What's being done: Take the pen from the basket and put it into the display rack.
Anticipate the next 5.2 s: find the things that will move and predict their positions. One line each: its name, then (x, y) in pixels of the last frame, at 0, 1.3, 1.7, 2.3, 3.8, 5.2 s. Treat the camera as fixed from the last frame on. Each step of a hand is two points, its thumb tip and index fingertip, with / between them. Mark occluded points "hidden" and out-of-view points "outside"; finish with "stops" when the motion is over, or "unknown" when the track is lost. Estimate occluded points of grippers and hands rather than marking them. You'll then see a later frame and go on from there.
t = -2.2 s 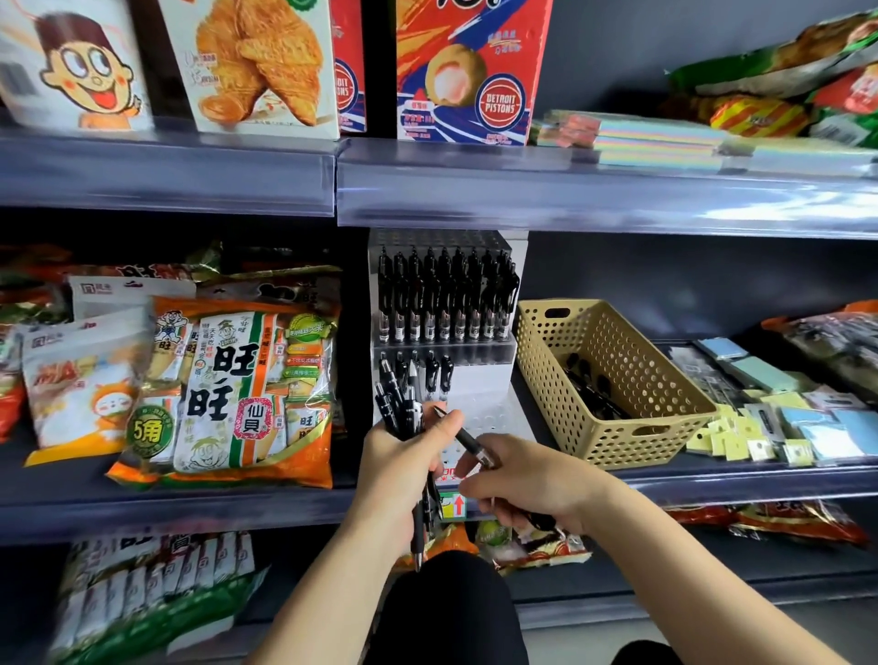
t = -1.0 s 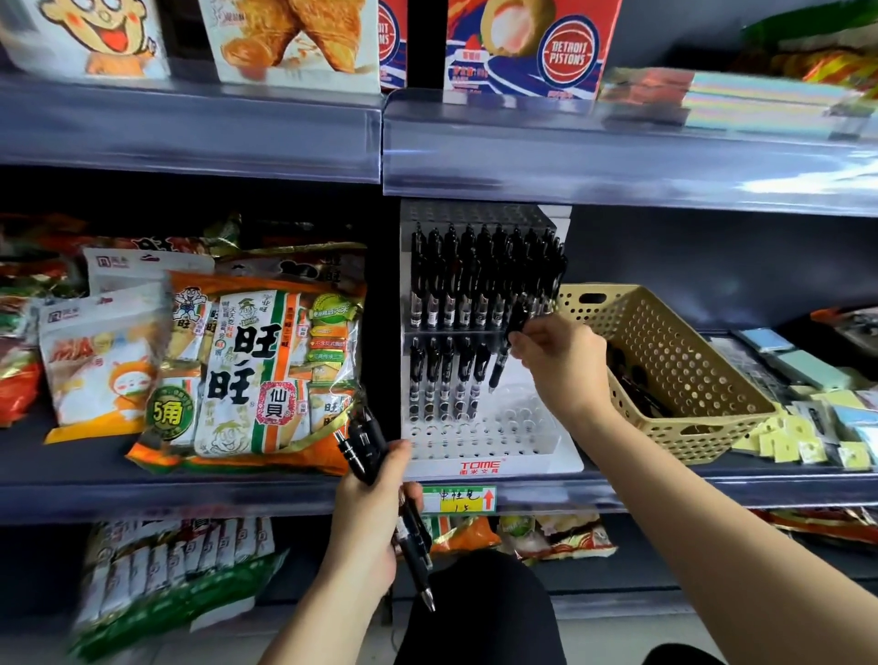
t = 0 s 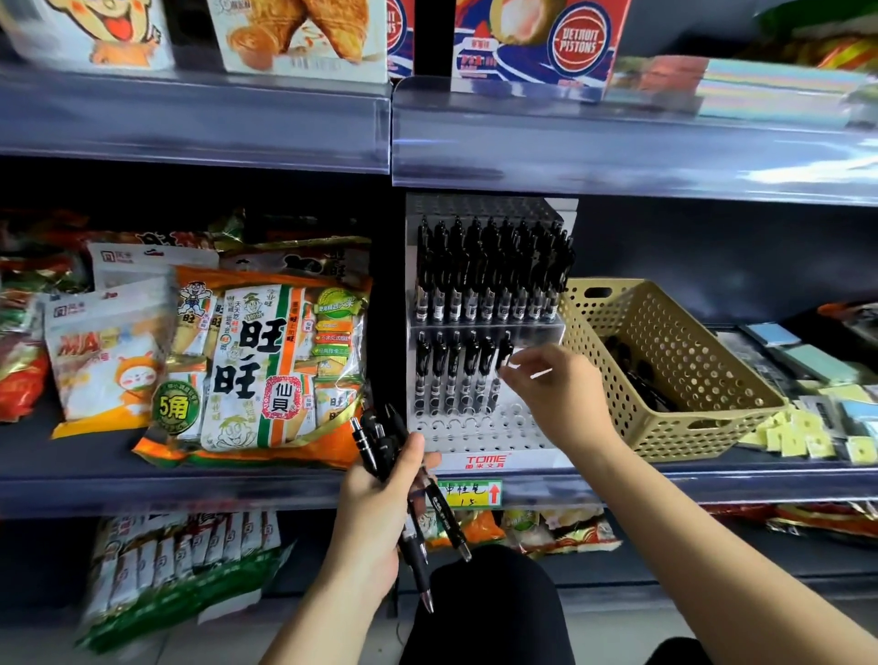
black gel pen: hidden (544, 387) (549, 335) (520, 357) (520, 370) (520, 370)
black gel pen: hidden hidden hidden hidden (510, 474) (535, 363)
bunch of black pens: (401, 491) (399, 490) (396, 488) (392, 490) (455, 522) (414, 481)
left hand: (421, 430)/(421, 440) (422, 427)/(427, 428) (419, 428)/(425, 419) (415, 436)/(417, 420) (507, 473)/(507, 451) (420, 419)/(445, 435)
right hand: (505, 364)/(511, 359) (574, 392)/(588, 390) (559, 320)/(567, 321) (529, 337)/(530, 336) (498, 423)/(517, 433) (543, 344)/(543, 347)

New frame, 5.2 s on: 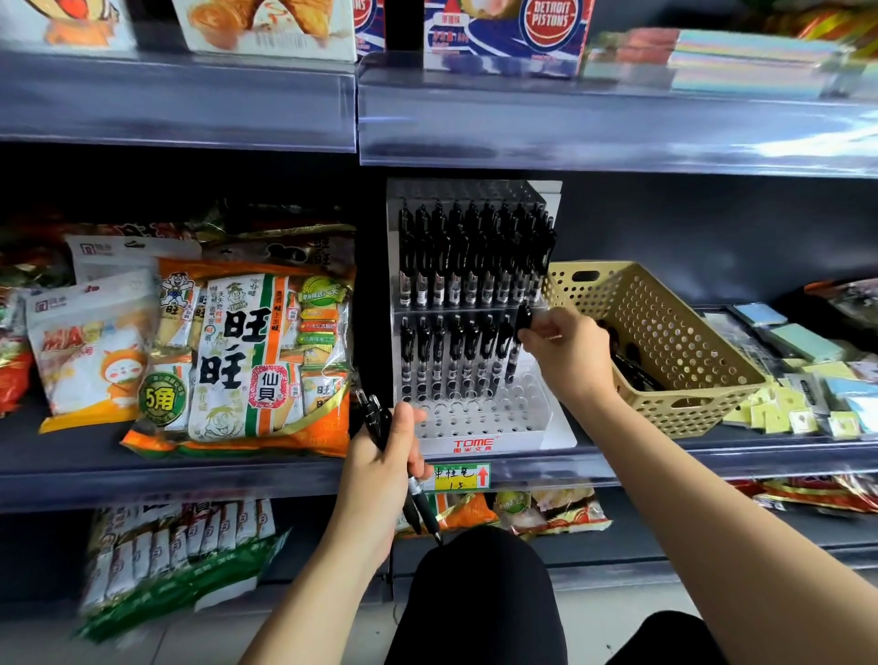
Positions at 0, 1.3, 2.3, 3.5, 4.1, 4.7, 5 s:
black gel pen: hidden hidden (389, 457) (431, 441) (437, 330) (406, 361) (407, 366)
bunch of black pens: (398, 463) (441, 473) hidden hidden hidden hidden hidden
left hand: (402, 403)/(429, 419) (458, 408)/(487, 407) (417, 408)/(418, 439) (463, 460)/(460, 435) (386, 442)/(383, 420) (396, 415)/(392, 401) (397, 415)/(393, 404)
right hand: (527, 327)/(527, 330) (448, 446)/(447, 454) (550, 326)/(549, 331) (431, 437)/(439, 425) (447, 308)/(452, 317) (412, 339)/(424, 353) (409, 343)/(423, 359)

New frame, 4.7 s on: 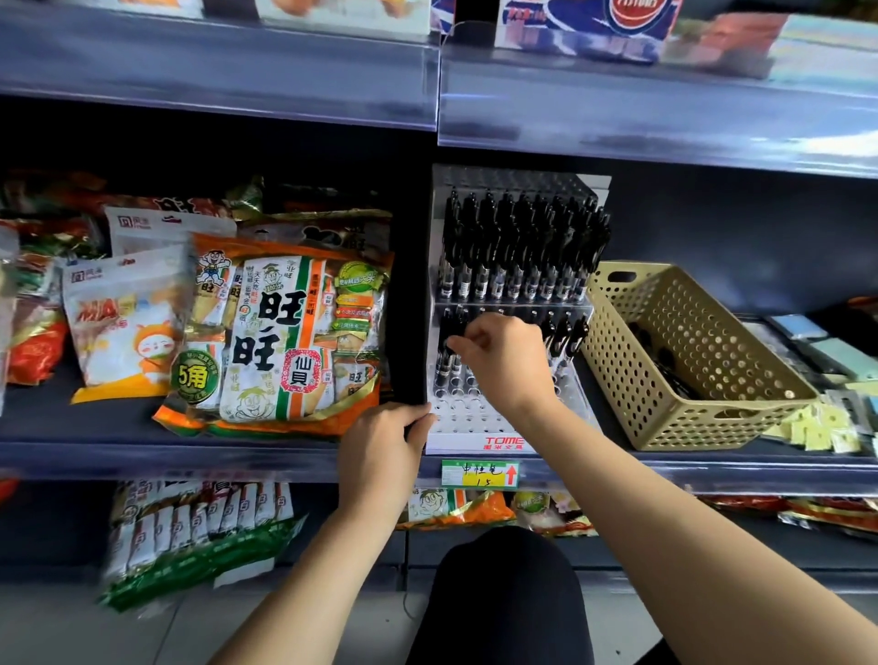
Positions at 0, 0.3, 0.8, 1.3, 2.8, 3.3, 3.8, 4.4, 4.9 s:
tan perforated plastic basket: (689, 357) (689, 357) (689, 357) (689, 357) (717, 386) (717, 412) (728, 418) (727, 415) (690, 401)
bunch of black pens: (664, 363) (664, 363) (664, 363) (664, 363) (664, 363) (681, 450) (679, 457) (688, 458) (839, 345)
left hand: (431, 408)/(426, 393) (432, 408)/(427, 396) (433, 407)/(428, 396) (436, 408)/(431, 390) (650, 373)/(632, 372) (660, 401)/(634, 363) (662, 408)/(640, 378) (662, 403)/(640, 379) (644, 372)/(631, 367)
right hand: (453, 332)/(464, 346) (449, 335)/(461, 352) (451, 348)/(460, 362) (568, 348)/(562, 354) (730, 502)/(699, 489) (703, 424)/(741, 394) (661, 442)/(741, 424) (681, 445)/(679, 445) (799, 341)/(815, 339)

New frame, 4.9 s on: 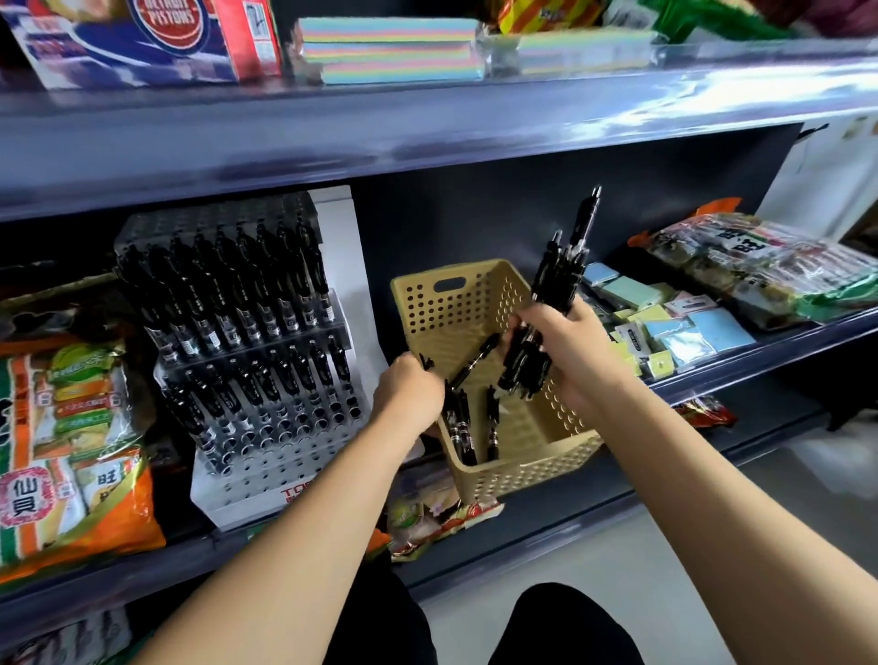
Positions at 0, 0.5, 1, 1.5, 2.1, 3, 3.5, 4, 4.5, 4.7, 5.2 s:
tan perforated plastic basket: (491, 378) (462, 342) (447, 346) (464, 346) stops
bunch of black pens: (549, 304) (558, 303) (512, 343) (424, 431) (359, 475) (182, 557) (189, 545) (165, 578) (146, 601) (141, 624) (110, 618)
black gel pen: hidden hidden hidden hidden hidden hidden hidden (189, 489) (172, 513) (203, 538) (178, 465)
left hand: (425, 369)/(421, 366) (411, 328)/(405, 331) (431, 301)/(403, 284) (388, 313)/(411, 315) (194, 365)/(238, 362) (177, 474)/(226, 474) (163, 470)/(189, 473) (152, 476)/(198, 486) (205, 501)/(199, 493) (233, 526)/(217, 522) (164, 507)/(162, 504)
right hand: (516, 310)/(522, 306) (524, 299)/(527, 298) (481, 340)/(484, 339) (390, 460)/(399, 448) (310, 451)/(318, 449) (157, 557)/(158, 481) (213, 518)/(240, 537) (232, 502)/(233, 516) (205, 509)/(207, 505) (239, 461)/(220, 461) (232, 395)/(232, 405)

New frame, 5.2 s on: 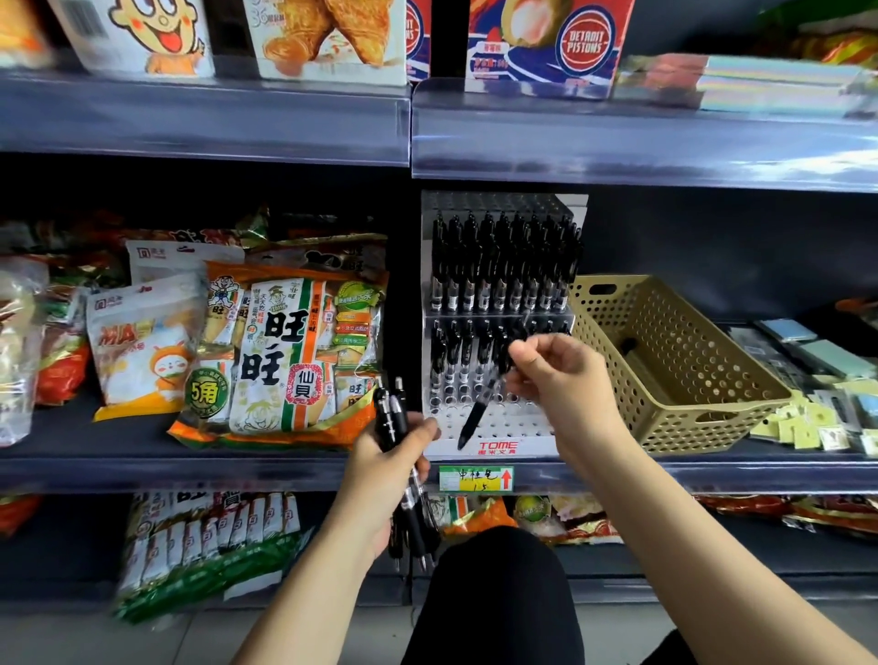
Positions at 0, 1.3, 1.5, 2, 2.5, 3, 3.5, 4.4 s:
bunch of black pens: (403, 487) (374, 488) (380, 487) (401, 500) (378, 463) (362, 481) (362, 487) (372, 483)
black gel pen: (492, 387) (450, 368) stops
black gel pen: hidden hidden (387, 439) (426, 455) (445, 408) (481, 338) (464, 367) (464, 371)
left hand: (437, 420)/(433, 418) (396, 428)/(387, 431) (404, 428)/(394, 429) (437, 443)/(433, 433) (362, 403)/(363, 422) (351, 425)/(357, 406) (363, 436)/(365, 409) (378, 423)/(382, 419)
right hand: (512, 347)/(513, 355) (459, 352)/(463, 354) (458, 351)/(469, 358) (427, 426)/(431, 446) (467, 376)/(464, 388) (489, 303)/(503, 317) (465, 342)/(485, 358) (474, 351)/(478, 366)

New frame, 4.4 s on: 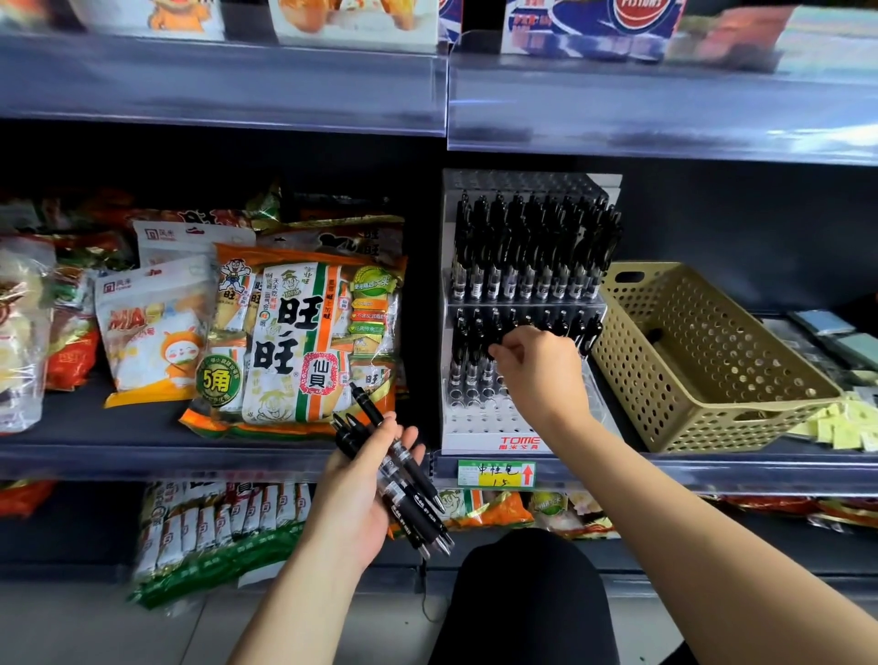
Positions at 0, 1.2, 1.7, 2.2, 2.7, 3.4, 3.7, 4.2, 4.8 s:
bunch of black pens: (392, 480) (424, 506) (394, 496) (384, 496) (390, 494) (408, 475) (406, 479) (436, 461) (431, 451)
black gel pen: hidden (470, 482) (531, 325) (508, 355) (506, 363) (506, 363) (506, 363) (506, 363) hidden
black gel pen: hidden hidden hidden hidden hidden (416, 452) (445, 431) (489, 430) (554, 347)
left hand: (399, 417)/(403, 413) (462, 447)/(461, 436) (413, 434)/(424, 426) (404, 427)/(413, 423) (411, 421)/(418, 418) (374, 398)/(406, 401) (352, 398)/(393, 414) (474, 453)/(468, 444) (469, 441)/(466, 441)
right hand: (499, 342)/(503, 358) (470, 416)/(474, 427) (544, 303)/(547, 309) (516, 331)/(519, 335) (514, 345)/(521, 346) (438, 480)/(436, 477) (473, 443)/(474, 439) (498, 419)/(496, 412) (568, 341)/(572, 339)

